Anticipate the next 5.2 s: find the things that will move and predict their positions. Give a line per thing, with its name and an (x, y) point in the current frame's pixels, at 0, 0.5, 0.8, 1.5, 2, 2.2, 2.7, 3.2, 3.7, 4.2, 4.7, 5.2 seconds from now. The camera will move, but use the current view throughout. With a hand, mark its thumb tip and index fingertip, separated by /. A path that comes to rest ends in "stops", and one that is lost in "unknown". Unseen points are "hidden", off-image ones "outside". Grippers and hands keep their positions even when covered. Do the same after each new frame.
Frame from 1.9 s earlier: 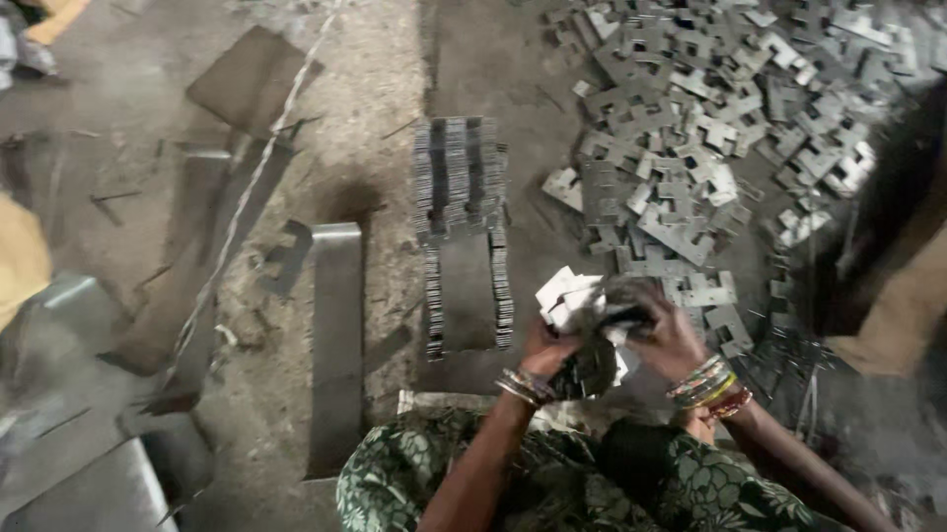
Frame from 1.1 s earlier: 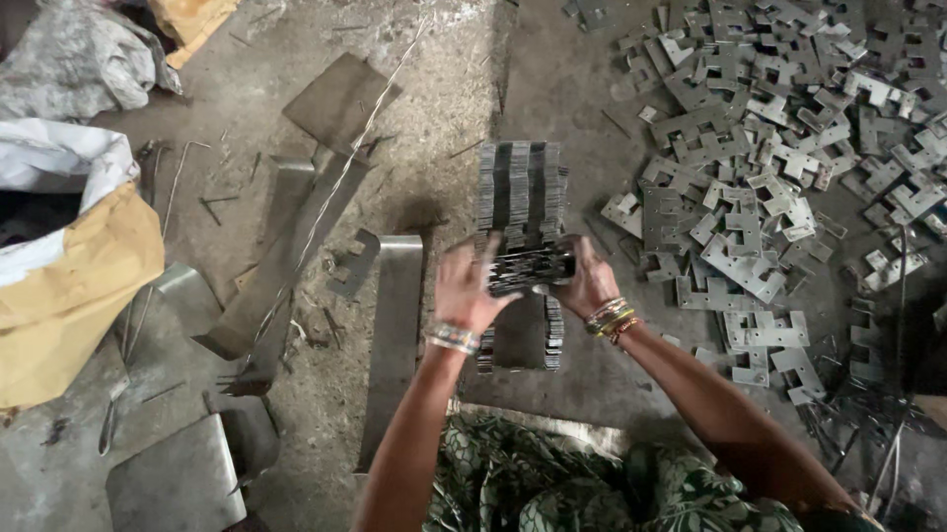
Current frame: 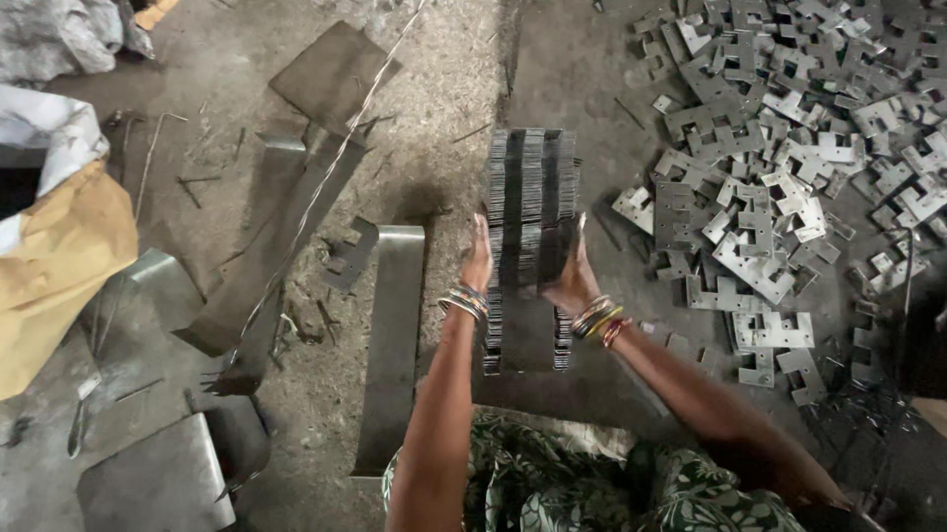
E-shaped metal plate: (772, 328) (772, 328) (772, 328) (667, 378) (625, 372) (626, 354) (640, 331) stops
E-shaped metal plate: hidden hidden hidden (759, 353) (753, 403) stops
left hand: (481, 226)/(479, 197) (462, 211)/(459, 201) (549, 294)/(550, 268) (643, 369)/(659, 343) (638, 370)/(632, 341) (646, 352)/(632, 319) (659, 346)/(642, 310) (636, 378)/(637, 367) (629, 370)/(632, 362) stops
right hand: (512, 275)/(576, 193) (523, 265)/(563, 196) (715, 270)/(714, 241) (753, 346)/(745, 319) (704, 390)/(695, 342) (841, 454)/(821, 376) (770, 358)/(769, 319) (791, 399)/(795, 356) (798, 346)/(797, 308) (798, 347)/(805, 317) (802, 359)/(808, 318) (803, 369)/(809, 317)

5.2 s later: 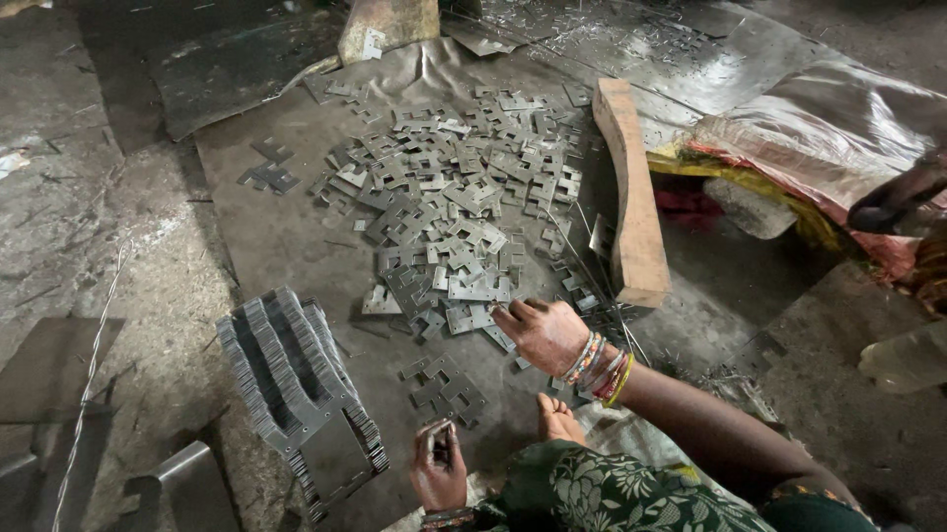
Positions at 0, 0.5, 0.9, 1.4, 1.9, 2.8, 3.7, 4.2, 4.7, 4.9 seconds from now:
left hand: (451, 428)/(448, 423) (451, 426)/(441, 420) (456, 425)/(409, 408) (459, 422)/(411, 406) (455, 429)/(414, 407) (455, 426)/(433, 410) (450, 429)/(436, 417) unknown
right hand: (525, 342)/(498, 309) (542, 385)/(504, 343) (542, 366)/(516, 331) (551, 300)/(542, 270) (572, 308)/(562, 281) (552, 323)/(537, 298) (556, 353)/(525, 323) (814, 393)/(725, 310) (595, 282)/(593, 261) (587, 296)/(581, 279)

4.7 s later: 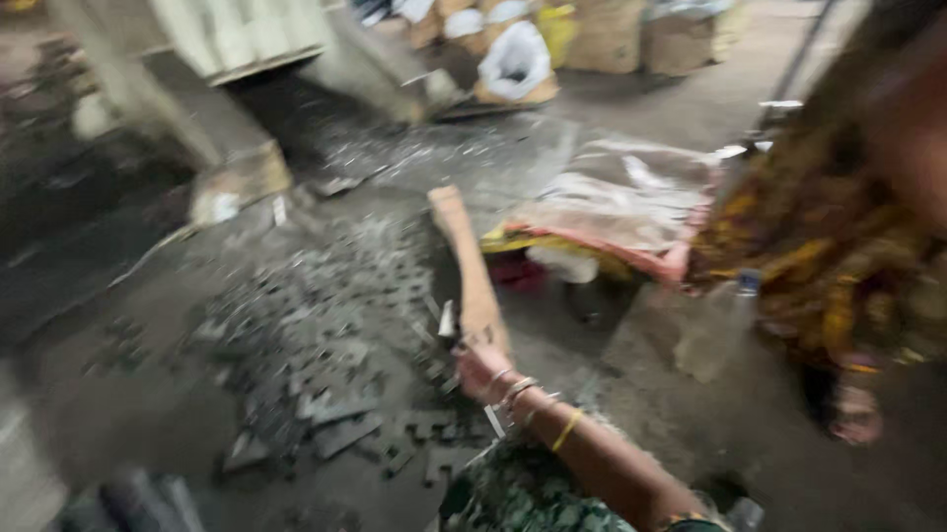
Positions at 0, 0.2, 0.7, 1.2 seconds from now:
left hand: (350, 506)/(343, 510) (361, 518)/(354, 523) (411, 503)/(394, 495) (484, 459)/(450, 418)
right hand: (448, 365)/(442, 346) (447, 380)/(438, 365) (436, 409)/(414, 389) (422, 455)/(414, 435)

